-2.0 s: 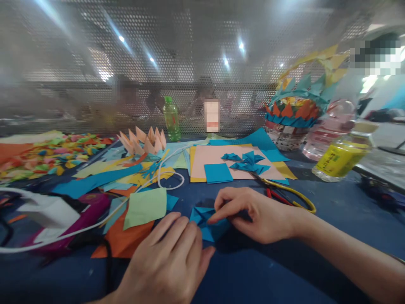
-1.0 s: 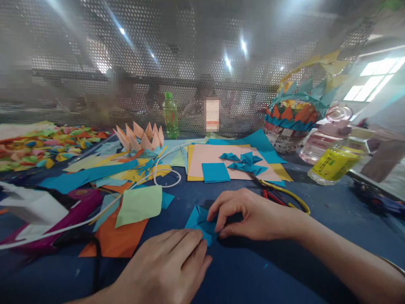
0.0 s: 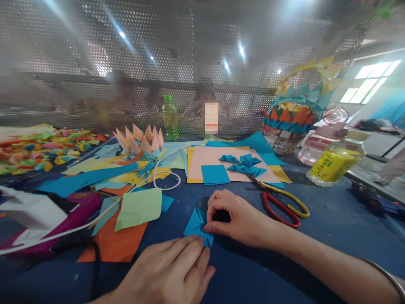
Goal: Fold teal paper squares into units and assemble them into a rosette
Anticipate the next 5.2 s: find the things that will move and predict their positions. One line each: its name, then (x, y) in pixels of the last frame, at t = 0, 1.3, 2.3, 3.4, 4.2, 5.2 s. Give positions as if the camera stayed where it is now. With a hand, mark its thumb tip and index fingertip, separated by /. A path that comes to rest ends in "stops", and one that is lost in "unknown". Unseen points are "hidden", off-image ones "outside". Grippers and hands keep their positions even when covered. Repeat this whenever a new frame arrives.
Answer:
left hand: (211, 283)/(214, 265) (217, 256)/(215, 241) (208, 261)/(213, 252) (211, 267)/(217, 254) (212, 266)/(219, 254) (216, 263)/(218, 268)
right hand: (204, 230)/(210, 227) (206, 228)/(212, 226) (212, 226)/(209, 211) (211, 239)/(204, 210) (220, 225)/(203, 205) (216, 221)/(206, 221)

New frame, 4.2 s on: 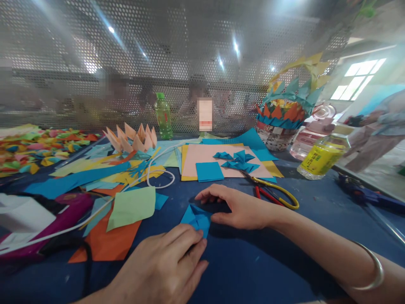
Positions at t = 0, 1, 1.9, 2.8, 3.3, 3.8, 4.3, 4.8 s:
folded teal paper: (196, 220) (196, 223) (193, 222) (200, 217) (207, 211) (208, 212) (199, 219) (197, 222)
left hand: (203, 258)/(212, 247) (207, 255)/(211, 260) (193, 222)/(193, 202) (193, 222)/(199, 218) (193, 222)/(200, 225) (197, 237)/(208, 227) (193, 229)/(198, 231) (196, 240)/(200, 237)
right hand: (213, 220)/(196, 201) (210, 216)/(200, 217) (207, 216)/(200, 209) (216, 203)/(206, 198) (225, 213)/(207, 213) (224, 215)/(204, 209) (207, 222)/(199, 221) (208, 227)/(194, 218)

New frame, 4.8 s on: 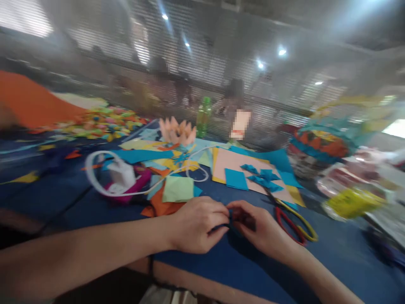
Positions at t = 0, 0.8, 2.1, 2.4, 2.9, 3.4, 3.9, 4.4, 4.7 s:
folded teal paper: (230, 216) (231, 210) (232, 211) (232, 210) (234, 210) (234, 211) (235, 213) (238, 214) (238, 215)
left hand: (230, 229)/(232, 228) (229, 226)/(230, 228) (223, 223)/(223, 230) (227, 223)/(228, 226) (230, 235)/(226, 226) (231, 235)/(227, 225) (230, 236)/(228, 228) (233, 237)/(233, 229) (234, 237)/(234, 228)
right hand: (237, 223)/(227, 212) (239, 222)/(231, 217) (242, 225)/(238, 231) (244, 225)/(236, 230) (243, 225)/(234, 228) (246, 225)/(235, 232) (249, 226)/(242, 237) (256, 219)/(236, 216) (250, 219)/(244, 220)

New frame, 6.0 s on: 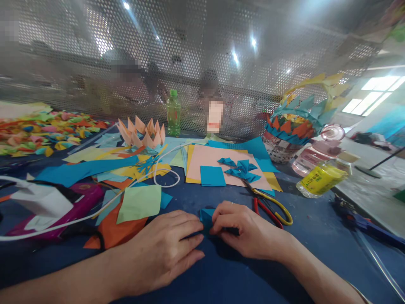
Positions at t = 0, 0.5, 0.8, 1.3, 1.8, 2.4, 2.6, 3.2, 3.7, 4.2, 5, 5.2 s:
left hand: (203, 248)/(207, 242) (205, 249)/(208, 240) (209, 251)/(211, 239) (205, 254)/(207, 242) (211, 249)/(210, 244) (209, 249)/(213, 235) (201, 248)/(213, 222) (206, 250)/(211, 236) (207, 249)/(212, 239) (209, 250)/(213, 236) (211, 255)/(212, 237) (212, 258)/(213, 237)
right hand: (223, 232)/(212, 240) (226, 235)/(214, 244) (225, 234)/(213, 242) (228, 234)/(219, 245) (232, 226)/(220, 239) (226, 221)/(220, 226) (224, 230)/(218, 232) (220, 232)/(213, 240) (221, 234)/(213, 241) (224, 234)/(216, 244) (232, 237)/(218, 248) (232, 236)/(220, 250)

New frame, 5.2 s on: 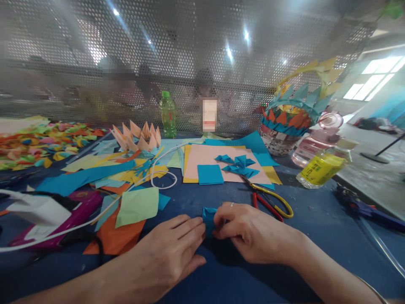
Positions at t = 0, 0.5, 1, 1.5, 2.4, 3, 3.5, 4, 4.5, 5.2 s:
folded teal paper: (210, 221) (213, 224) (212, 216) (208, 216) (208, 216) (210, 217) (212, 218) (214, 220) (214, 221) (197, 218)
left hand: (208, 256)/(210, 235) (206, 256)/(208, 238) (209, 263)/(217, 237) (204, 252)/(208, 239) (205, 253)/(209, 235) (207, 255)/(211, 236) (209, 252)/(207, 238) (207, 250)/(208, 240) (194, 215)/(198, 223) (196, 214)/(195, 215)
right hand: (230, 233)/(219, 248) (233, 214)/(212, 218) (226, 225)/(221, 228) (221, 227)/(214, 232) (226, 229)/(218, 240) (233, 229)/(219, 240) (233, 225)/(221, 238) (233, 209)/(218, 214) (219, 216)/(217, 210) (205, 214)/(202, 197)

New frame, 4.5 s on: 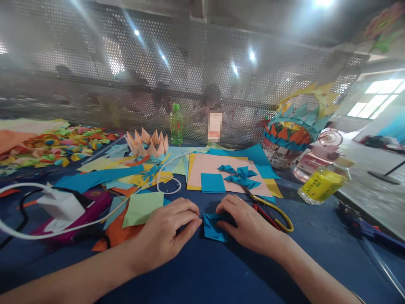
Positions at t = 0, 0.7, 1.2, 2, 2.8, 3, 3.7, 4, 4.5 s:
folded teal paper: (215, 227) (200, 223) (204, 212) (204, 212) (206, 217) (206, 218) (202, 216) (199, 219) (204, 222)
left hand: (198, 219)/(200, 228) (199, 219)/(197, 220) (201, 219)/(197, 215) (197, 227)/(202, 228) (203, 227)/(205, 220) (202, 228)/(207, 220) (196, 217)/(203, 211) (203, 225)/(207, 213) (203, 226)/(210, 225)
right hand: (220, 224)/(218, 217) (207, 219)/(206, 203) (209, 217)/(208, 218) (207, 221)/(212, 220) (206, 220)/(214, 225) (206, 221)/(216, 227) (207, 220)/(209, 222) (207, 224)/(209, 226) (209, 229)/(206, 230)

